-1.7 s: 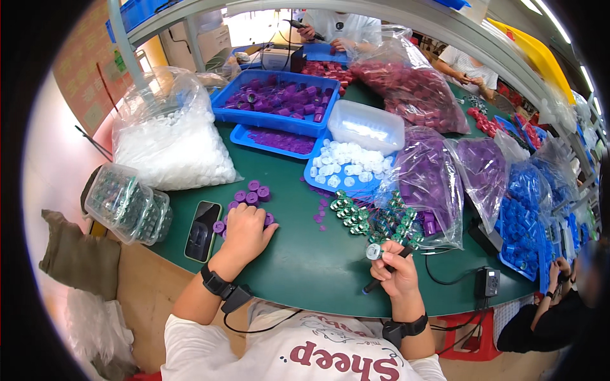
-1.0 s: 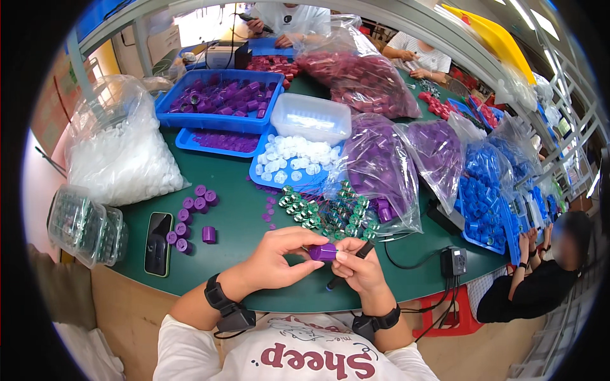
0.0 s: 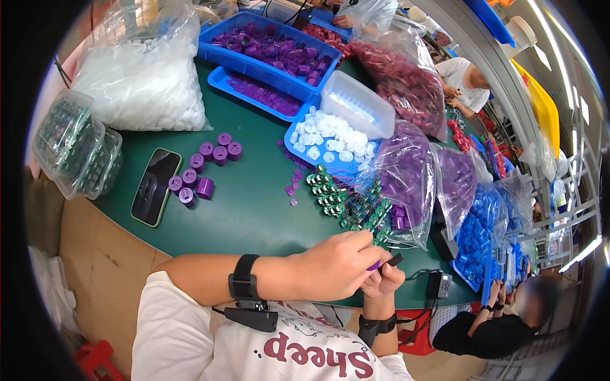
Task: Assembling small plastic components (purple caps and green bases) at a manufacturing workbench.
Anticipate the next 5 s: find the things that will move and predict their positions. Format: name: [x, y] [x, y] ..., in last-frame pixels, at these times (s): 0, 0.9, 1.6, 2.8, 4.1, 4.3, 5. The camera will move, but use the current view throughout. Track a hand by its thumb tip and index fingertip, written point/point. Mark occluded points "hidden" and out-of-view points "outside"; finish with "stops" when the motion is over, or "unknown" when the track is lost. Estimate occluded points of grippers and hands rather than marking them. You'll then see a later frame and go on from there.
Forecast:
black pen-shaped tool: [386, 267] [405, 263] [330, 248] [416, 253] [393, 259] [376, 255] [367, 257]
purple plastic cap: [374, 265] [320, 246] hidden hidden hidden hidden hidden
round green wired circuit board: hidden hidden hidden hidden [382, 240] [366, 235] [364, 233]
left hand: [371, 270]/[385, 256] [321, 257]/[329, 239] [323, 258]/[322, 250] [296, 58]/[286, 29] [243, 155]/[242, 140] [284, 146]/[281, 134] [305, 144]/[309, 135]
right hand: [389, 267]/[369, 257] [453, 261]/[404, 271] [347, 243]/[341, 259] [422, 243]/[408, 253] [387, 242]/[387, 235] [371, 237]/[371, 232] [368, 235]/[368, 233]

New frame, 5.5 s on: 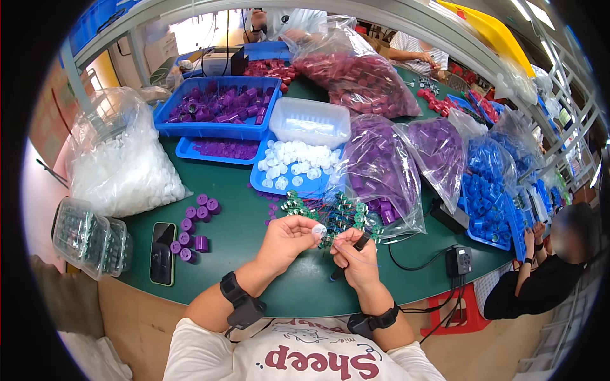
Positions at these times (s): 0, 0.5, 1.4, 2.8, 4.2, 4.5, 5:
black pen-shaped tool: [351, 256] [350, 254] [358, 257] [356, 260] [353, 286] [362, 280] [369, 285]
purple plastic cap: [202, 212] [202, 212] [202, 212] [314, 247] [344, 259] [336, 267] [332, 267]
white plastic cover: [319, 231] [323, 234] [332, 235] [324, 251] hidden hidden hidden
left hand: [318, 235]/[317, 226] [322, 242]/[323, 232] [326, 249]/[331, 236] [311, 250]/[316, 235] [346, 267]/[347, 250] [348, 271]/[348, 253] [342, 277]/[342, 259]
right hand: [336, 240]/[337, 239] [334, 239]/[336, 240] [339, 245]/[342, 234] [332, 258]/[331, 255] [372, 250]/[354, 253] [386, 262]/[355, 259] [373, 283]/[344, 267]

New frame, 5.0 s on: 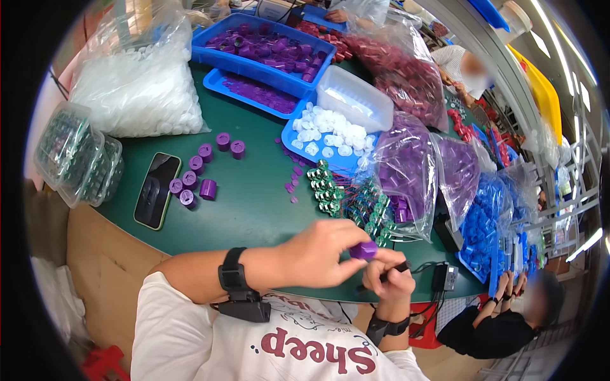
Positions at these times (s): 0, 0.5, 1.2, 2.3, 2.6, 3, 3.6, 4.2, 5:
black pen-shaped tool: [385, 276] [378, 258] [318, 248] [365, 246] [341, 226] [362, 231] [356, 225] [351, 230] [323, 216]
purple plastic cap: [363, 251] [324, 249] hidden hidden hidden hidden hidden hidden hidden
panel of green circuit boards: [325, 188] [325, 188] [325, 188] [325, 188] [325, 188] [331, 202] [326, 203] stops
left hand: [362, 262]/[368, 244] [318, 259]/[325, 243] [319, 257]/[318, 245] [297, 201]/[297, 188] [313, 224]/[312, 213] [321, 202]/[331, 179] [310, 199]/[311, 193] [308, 226]/[310, 215] [306, 206]/[307, 205]
right hand: [389, 275]/[364, 253] [429, 259]/[378, 269] [320, 241]/[322, 256] [356, 245]/[364, 239] [337, 225]/[343, 225] [355, 232]/[359, 233] [344, 219]/[355, 207] [324, 235]/[322, 222] [320, 221]/[324, 215]

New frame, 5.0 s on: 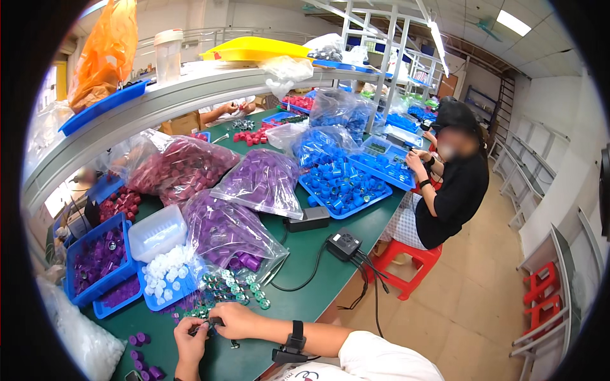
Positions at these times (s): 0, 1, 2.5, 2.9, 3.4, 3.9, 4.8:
black pen-shaped tool: [216, 322] [227, 332] [237, 318] [216, 310] [212, 298] [219, 312] [222, 321]
panel of green circuit boards: [198, 311] [198, 311] [198, 311] [197, 315] [192, 311] [202, 320] [206, 328]
strip of green circuit boards: [209, 326] [215, 336] [228, 337] [228, 343] stops
left hand: [204, 327]/[203, 326] [215, 340]/[213, 337] [223, 333]/[219, 336] [197, 323]/[186, 310] [192, 315]/[187, 303] [205, 325]/[198, 318] [206, 331]/[200, 325]
right hand: [218, 327]/[216, 320] [225, 336]/[223, 329] [230, 325]/[235, 320] [219, 310]/[215, 304] [207, 309]/[199, 298] [213, 317]/[208, 308] [215, 327]/[211, 318]

